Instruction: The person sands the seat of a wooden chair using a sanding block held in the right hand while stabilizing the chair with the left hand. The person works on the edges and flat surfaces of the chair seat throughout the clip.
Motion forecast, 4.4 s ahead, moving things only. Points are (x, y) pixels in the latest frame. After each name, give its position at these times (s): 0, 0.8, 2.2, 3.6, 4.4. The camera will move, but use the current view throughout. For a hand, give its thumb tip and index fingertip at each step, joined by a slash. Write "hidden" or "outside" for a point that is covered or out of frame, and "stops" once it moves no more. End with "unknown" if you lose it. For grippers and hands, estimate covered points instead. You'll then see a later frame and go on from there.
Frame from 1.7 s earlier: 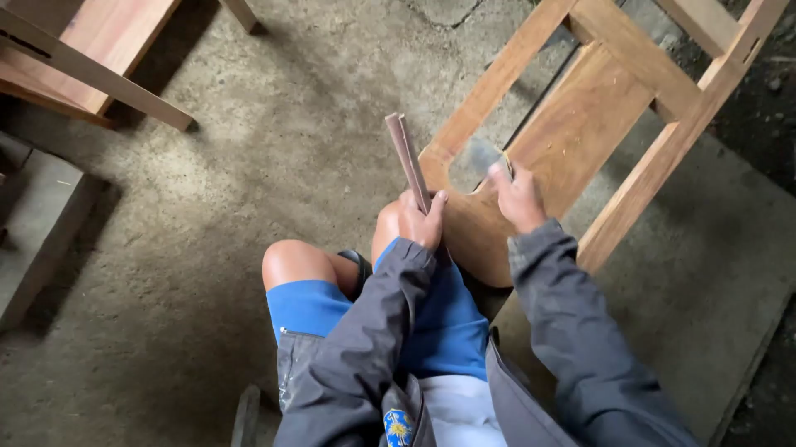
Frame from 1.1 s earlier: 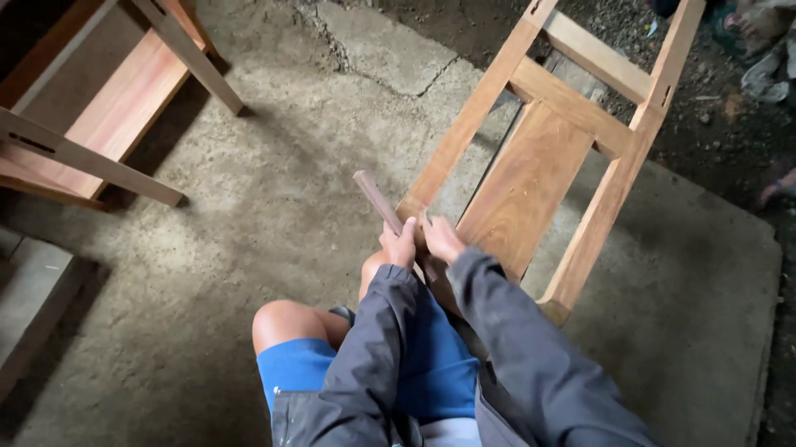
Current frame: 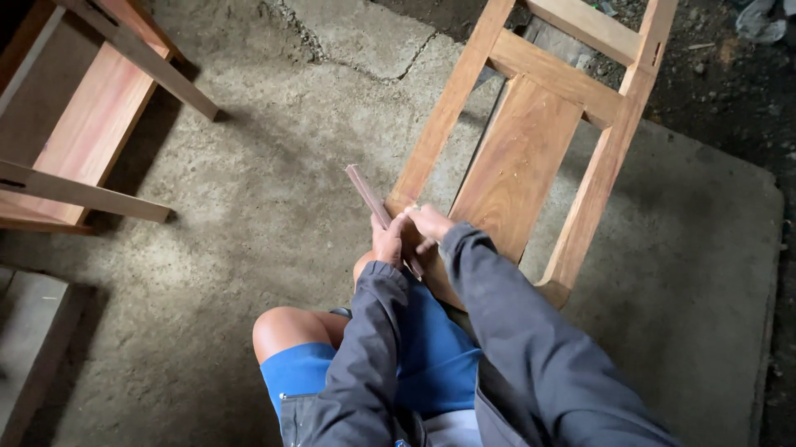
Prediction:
grey sanding block: (414, 207) (418, 209) (426, 229) (437, 233) (433, 231)
right hand: (406, 209)/(403, 221) (410, 209)/(418, 213) (427, 234)/(425, 232) (463, 231)/(451, 236) (450, 230)/(446, 236)

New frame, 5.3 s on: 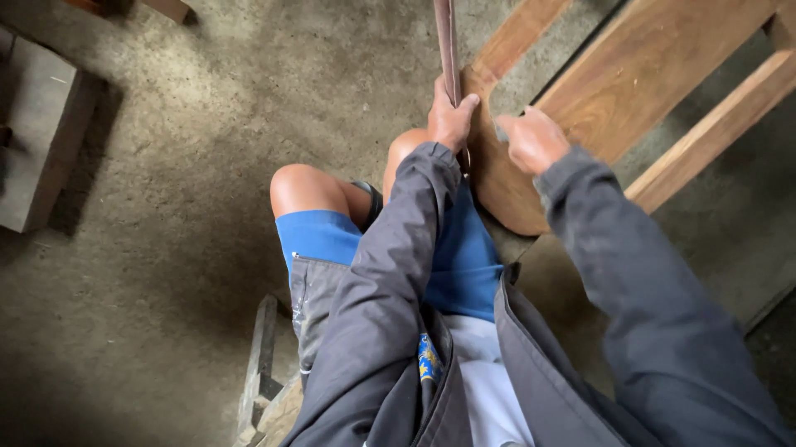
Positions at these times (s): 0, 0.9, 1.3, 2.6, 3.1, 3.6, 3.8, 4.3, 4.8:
long folded reddish sandpaper strip: (449, 62) (450, 70) (451, 73) (454, 85) stops

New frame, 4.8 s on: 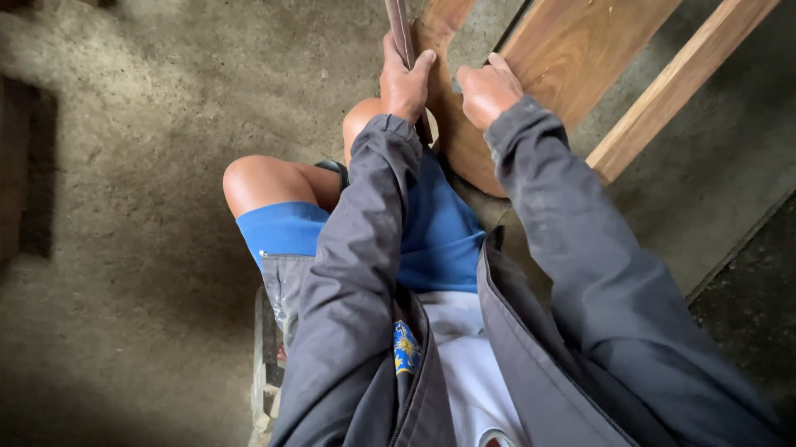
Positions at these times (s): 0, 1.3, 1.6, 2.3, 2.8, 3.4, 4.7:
grey sanding block: (456, 84) (459, 87) (455, 87) (456, 81) (484, 134) (505, 43) (452, 63)
right hand: (481, 88)/(471, 92) (488, 100)/(479, 101) (475, 89)/(470, 95) (481, 88)/(470, 93) (504, 105)/(470, 82) (533, 61)/(505, 24) (436, 100)/(441, 63)

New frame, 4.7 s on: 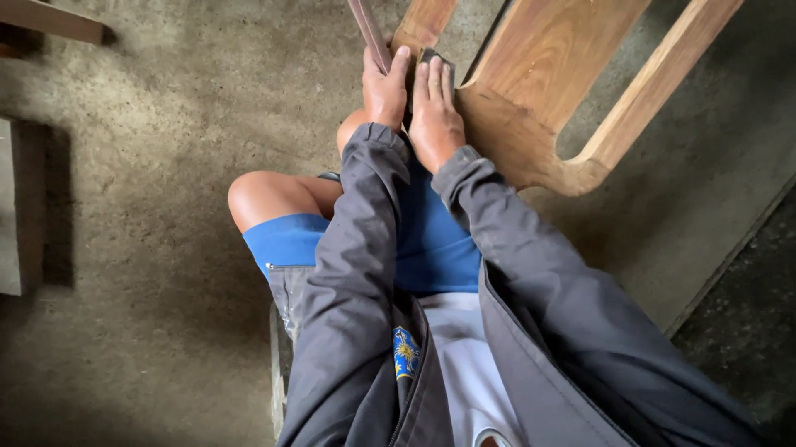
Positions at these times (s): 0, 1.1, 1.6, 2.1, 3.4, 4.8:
right hand: (422, 102)/(423, 66) (431, 60)/(435, 37) (431, 57)/(425, 68) (431, 73)/(431, 57) (428, 60)/(427, 79) (422, 95)/(428, 92)

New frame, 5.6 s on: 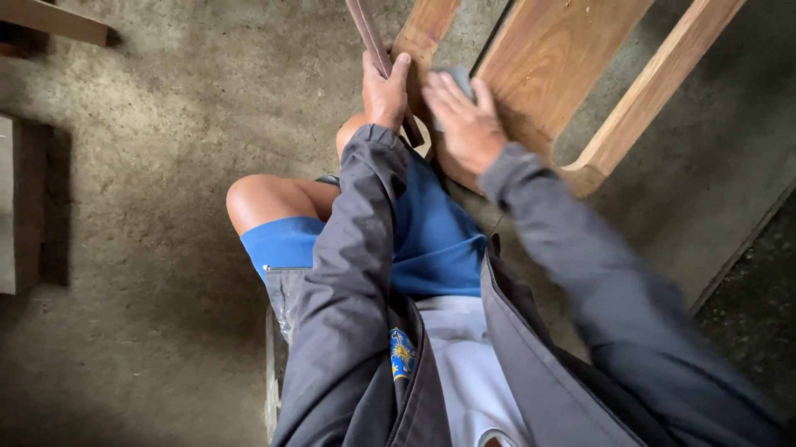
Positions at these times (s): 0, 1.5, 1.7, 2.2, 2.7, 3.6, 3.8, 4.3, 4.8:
grey sanding block: (455, 83) (449, 89) (457, 100) (450, 93) (443, 47) (457, 101) (440, 74) (453, 99) (456, 97)
right hand: (461, 122)/(425, 88) (462, 95)/(450, 98) (470, 99)/(472, 100) (467, 100)/(464, 103) (444, 47)/(438, 45) (480, 103)/(468, 104) (442, 84)/(448, 91) (470, 107)/(469, 105) (466, 106)/(463, 102)

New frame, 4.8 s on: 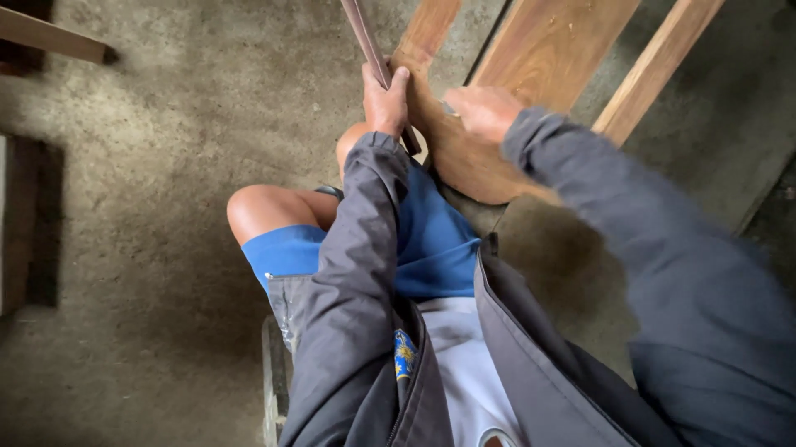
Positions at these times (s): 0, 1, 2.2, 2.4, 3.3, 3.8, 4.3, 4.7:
grey sanding block: (450, 108) (437, 72) (431, 78) (434, 80) (436, 95) (449, 111) (438, 106) (434, 64)
right hand: (460, 116)/(458, 113) (436, 73)/(430, 76) (431, 76)/(426, 92) (427, 118)/(436, 89) (440, 103)/(444, 107) (459, 113)/(450, 113) (447, 108)/(441, 101) (429, 80)/(426, 76)

